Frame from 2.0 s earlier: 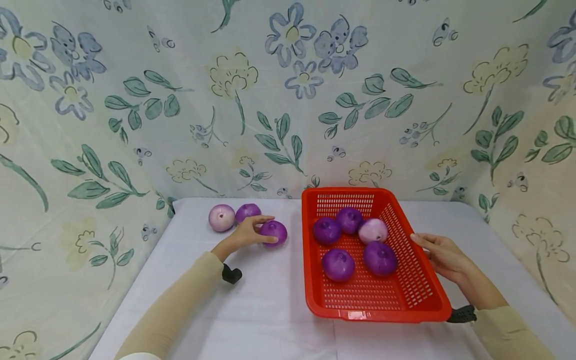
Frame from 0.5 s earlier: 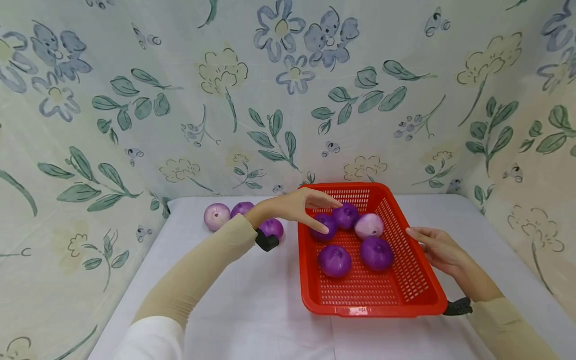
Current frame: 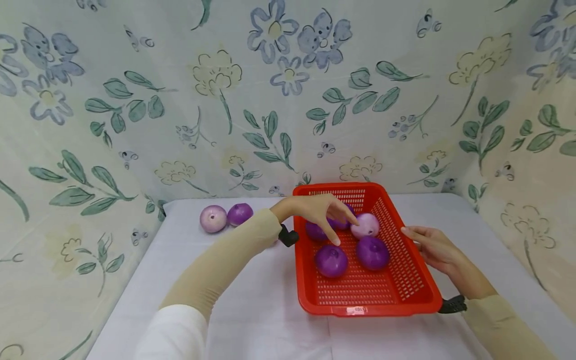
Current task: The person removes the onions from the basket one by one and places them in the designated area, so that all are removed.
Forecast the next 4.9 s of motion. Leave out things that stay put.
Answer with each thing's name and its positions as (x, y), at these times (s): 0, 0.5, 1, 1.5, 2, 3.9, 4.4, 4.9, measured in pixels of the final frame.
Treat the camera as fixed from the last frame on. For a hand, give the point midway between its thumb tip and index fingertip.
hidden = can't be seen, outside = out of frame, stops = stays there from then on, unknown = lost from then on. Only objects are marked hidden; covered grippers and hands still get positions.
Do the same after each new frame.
purple onion: (331, 261) (331, 261) (331, 261) (332, 261) (333, 264) (311, 212) (281, 211) (255, 217)
left hand: (353, 235) (354, 244) (348, 254) (345, 261) (348, 264) (318, 204) (287, 203) (260, 209)

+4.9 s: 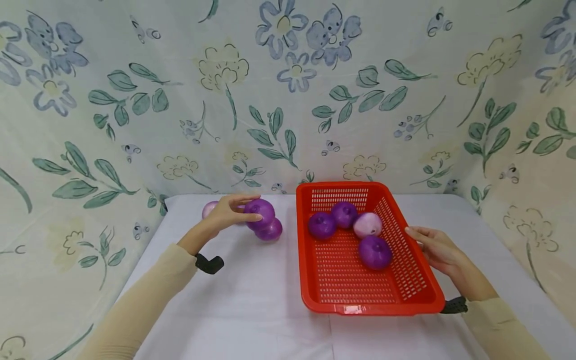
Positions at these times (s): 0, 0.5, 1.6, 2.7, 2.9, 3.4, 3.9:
purple onion: (259, 214) (242, 225) (237, 236) stops
left hand: (264, 207) (248, 216) (242, 228) (273, 197) (292, 194) (331, 196) (362, 205)

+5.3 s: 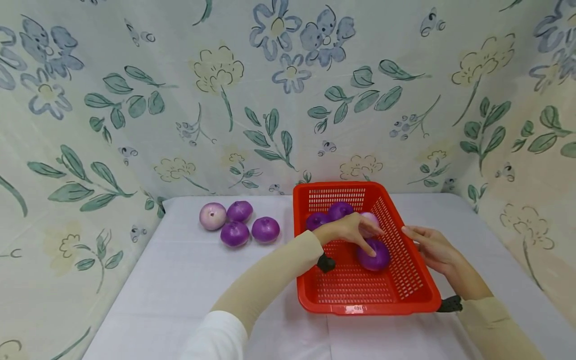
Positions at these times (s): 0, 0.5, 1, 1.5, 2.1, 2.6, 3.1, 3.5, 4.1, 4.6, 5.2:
dark purple onion: (373, 254) (373, 259) (374, 260) (375, 257) (375, 238) (347, 229) (303, 221) (258, 210) (223, 212) (207, 225) (201, 236)
left hand: (384, 245) (384, 253) (387, 258) (391, 254) (386, 232) (355, 224) (311, 212) (265, 202) (229, 205) (211, 218) (204, 228)

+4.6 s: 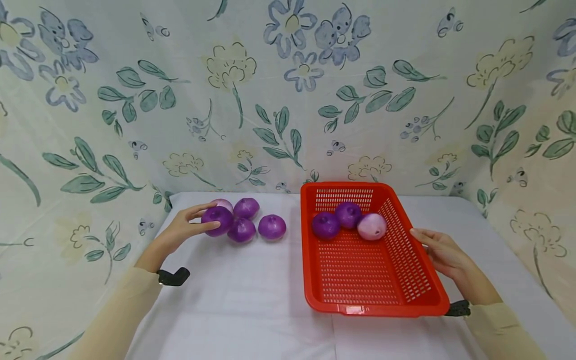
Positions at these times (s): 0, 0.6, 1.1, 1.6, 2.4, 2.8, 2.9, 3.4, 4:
dark purple onion: (217, 221) (210, 232) stops
left hand: (219, 214) (212, 225) (211, 228) (207, 226) (231, 193) (267, 180) (278, 179) (334, 180) (379, 198)

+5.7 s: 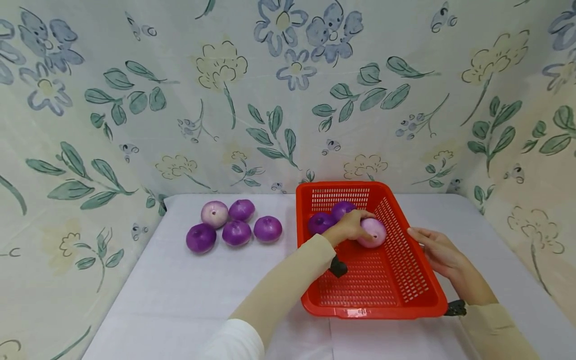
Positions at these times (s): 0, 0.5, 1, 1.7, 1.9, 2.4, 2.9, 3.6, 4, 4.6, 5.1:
pale pink onion: (371, 233) (375, 229) (384, 215) (337, 204) (319, 203) (278, 216) (255, 233) (247, 255) stops
left hand: (381, 228) (385, 225) (391, 209) (343, 196) (327, 196) (284, 209) (261, 228) (251, 249) (251, 251) (246, 237) (279, 205)

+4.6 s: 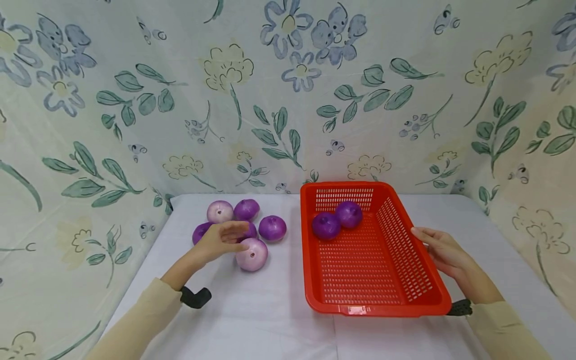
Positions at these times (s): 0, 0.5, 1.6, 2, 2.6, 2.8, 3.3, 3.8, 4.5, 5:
purple onion: (348, 214) (348, 214) (348, 214) (348, 214) (348, 214) (352, 215) (353, 215) (357, 216) (364, 209) (374, 202)
left hand: (252, 236) (284, 204) (357, 189) (358, 196) (357, 202) (358, 206) (359, 210) (363, 211) (373, 203) (382, 196)

